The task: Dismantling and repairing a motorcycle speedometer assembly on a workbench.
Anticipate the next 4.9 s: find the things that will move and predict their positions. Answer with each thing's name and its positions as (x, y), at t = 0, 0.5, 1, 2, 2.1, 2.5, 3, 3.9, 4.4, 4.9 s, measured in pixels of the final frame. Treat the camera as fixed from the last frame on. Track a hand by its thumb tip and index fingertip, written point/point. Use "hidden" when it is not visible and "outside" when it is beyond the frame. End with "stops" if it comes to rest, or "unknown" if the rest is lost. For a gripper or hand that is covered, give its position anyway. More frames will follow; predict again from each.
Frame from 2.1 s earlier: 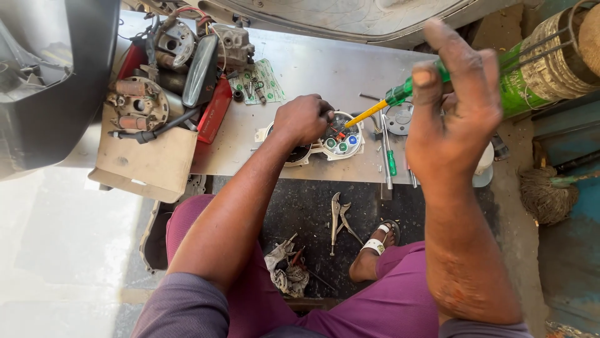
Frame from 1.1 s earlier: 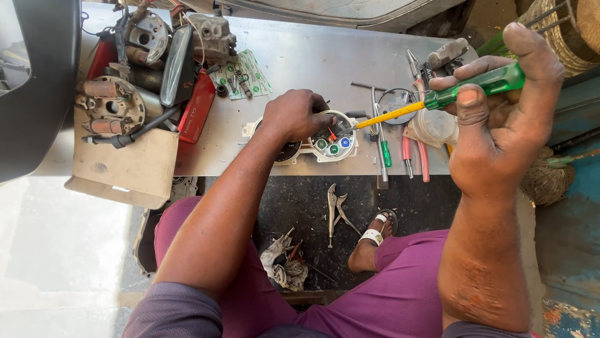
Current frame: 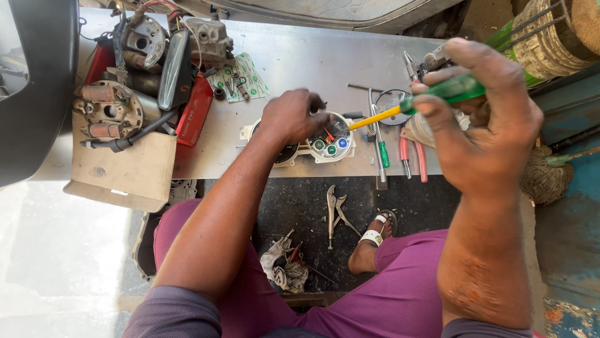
long screwdriver with green handle and yellow shaft: (405, 107) (398, 87) (398, 84) (401, 89) (402, 91) (393, 92) (383, 97) (407, 88) (405, 87) (391, 87)
left hand: (335, 120)/(322, 111) (352, 126)/(368, 70) (359, 130)/(368, 82) (317, 169)/(331, 107) (317, 169)/(330, 108) (316, 166)/(329, 106) (317, 165)/(329, 105) (318, 158)/(330, 96) (325, 160)/(327, 101) (327, 160)/(330, 104)
right hand: (421, 100)/(460, 51) (390, 105)/(400, 65) (398, 98)/(425, 43) (453, 50)/(442, 31) (448, 62)/(436, 34) (447, 58)/(436, 36) (410, 64)/(409, 32) (445, 76)/(416, 55) (438, 77)/(439, 65) (429, 73)/(424, 59)

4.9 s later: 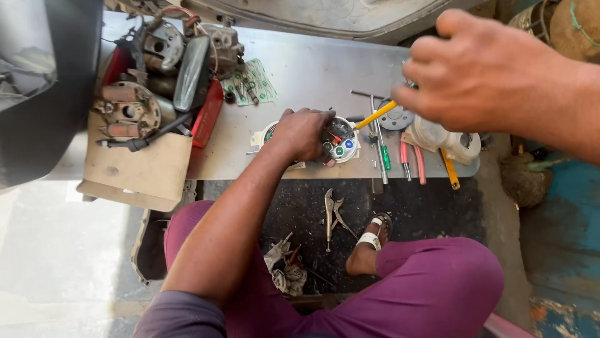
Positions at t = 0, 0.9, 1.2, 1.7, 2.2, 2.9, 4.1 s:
long screwdriver with green handle and yellow shaft: (397, 103) (391, 104) (387, 112) (396, 100) (395, 105) (416, 114) (378, 124)
left hand: (329, 169)/(331, 115) (336, 169)/(333, 117) (337, 170)/(333, 121) (337, 166)/(334, 115) (339, 167)/(334, 115) (339, 165)/(341, 108) (340, 164)/(340, 108)
right hand: (432, 93)/(427, 79) (428, 102)/(423, 90) (422, 116)/(408, 103) (433, 101)/(415, 87) (428, 105)/(412, 98) (462, 129)/(430, 111) (413, 136)/(401, 121)

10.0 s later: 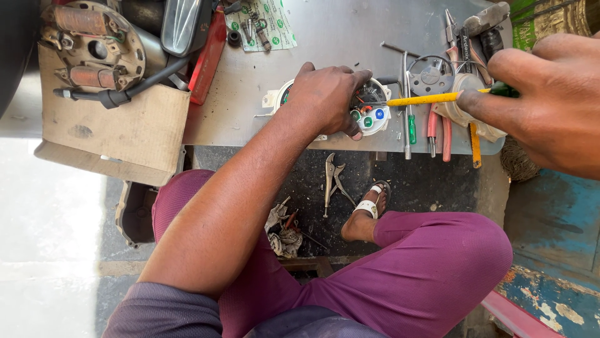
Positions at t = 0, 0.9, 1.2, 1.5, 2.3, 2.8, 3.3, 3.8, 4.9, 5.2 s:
long screwdriver with green handle and yellow shaft: (450, 97) (449, 99) (444, 103) (436, 107) (424, 81) (497, 52) (447, 86) (447, 95) (430, 85) (409, 81)
left hand: (354, 146)/(364, 75) (355, 145)/(363, 76) (355, 143)/(362, 74) (354, 145)/(363, 76) (354, 141)/(360, 74) (355, 115)/(357, 62) (359, 97)/(349, 78) (357, 88)/(357, 68) (332, 42)/(328, 29) (324, 17)/(308, 9)
right hand: (523, 120)/(468, 97) (519, 126)/(460, 99) (500, 133)/(458, 102) (474, 133)/(468, 94) (486, 94)/(450, 68) (513, 79)/(531, 60) (460, 110)/(468, 101) (461, 117)/(470, 109) (439, 116)/(445, 102) (411, 116)/(420, 103)

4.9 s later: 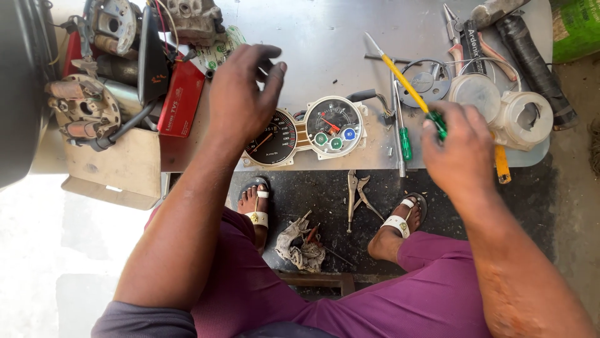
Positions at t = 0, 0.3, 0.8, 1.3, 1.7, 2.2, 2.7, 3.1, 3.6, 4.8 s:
long screwdriver with green handle and yellow shaft: (411, 91) (395, 88) (392, 92) (392, 92) (392, 92) (392, 92) (405, 76) (524, 28) (354, 74) (331, 82)
white twin-dial speedometer assembly: (302, 132) (302, 132) (302, 132) (302, 132) (302, 132) (294, 125) (291, 118) (294, 111) (296, 125) (300, 123)
left hand: (282, 71)/(278, 59) (248, 56)/(235, 52) (253, 81)/(234, 73) (146, 60)/(130, 39) (249, 156)/(222, 91) (264, 162)/(252, 94) (268, 160)/(250, 85) (273, 150)/(253, 77) (254, 163)/(278, 109) (258, 159)/(281, 122)
right hand: (427, 124)/(433, 108) (403, 126)/(412, 111) (419, 118)/(422, 111) (534, 126)/(532, 112) (400, 172)/(420, 131) (419, 155)/(428, 132) (422, 123)/(449, 108) outside/(581, 47) (409, 61)/outside (369, 70)/(389, 33)

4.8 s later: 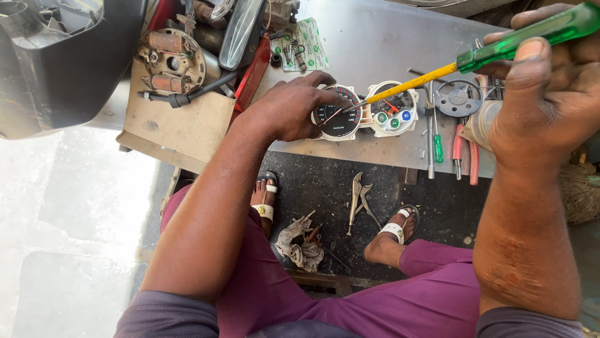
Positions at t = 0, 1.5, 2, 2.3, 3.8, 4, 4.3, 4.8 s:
long screwdriver with green handle and yellow shaft: (459, 66) (395, 67) (426, 61) (426, 62) hidden (404, 42) (387, 41) (390, 36)
white twin-dial speedometer assembly: (364, 112) (358, 114) (360, 111) (360, 112) (357, 109) (360, 106) (360, 104) (357, 95)
left hand: (316, 138)/(348, 107) (312, 149)/(351, 83) (316, 147)/(356, 92) (315, 148)/(356, 93) (319, 142)/(345, 91) (320, 140)/(351, 87) (319, 139)/(343, 84) (319, 131)/(344, 76)
right hand: (521, 54)/(529, 33) (477, 16)/outside (485, 59)/(438, 56) (462, 74)/(418, 70) unknown

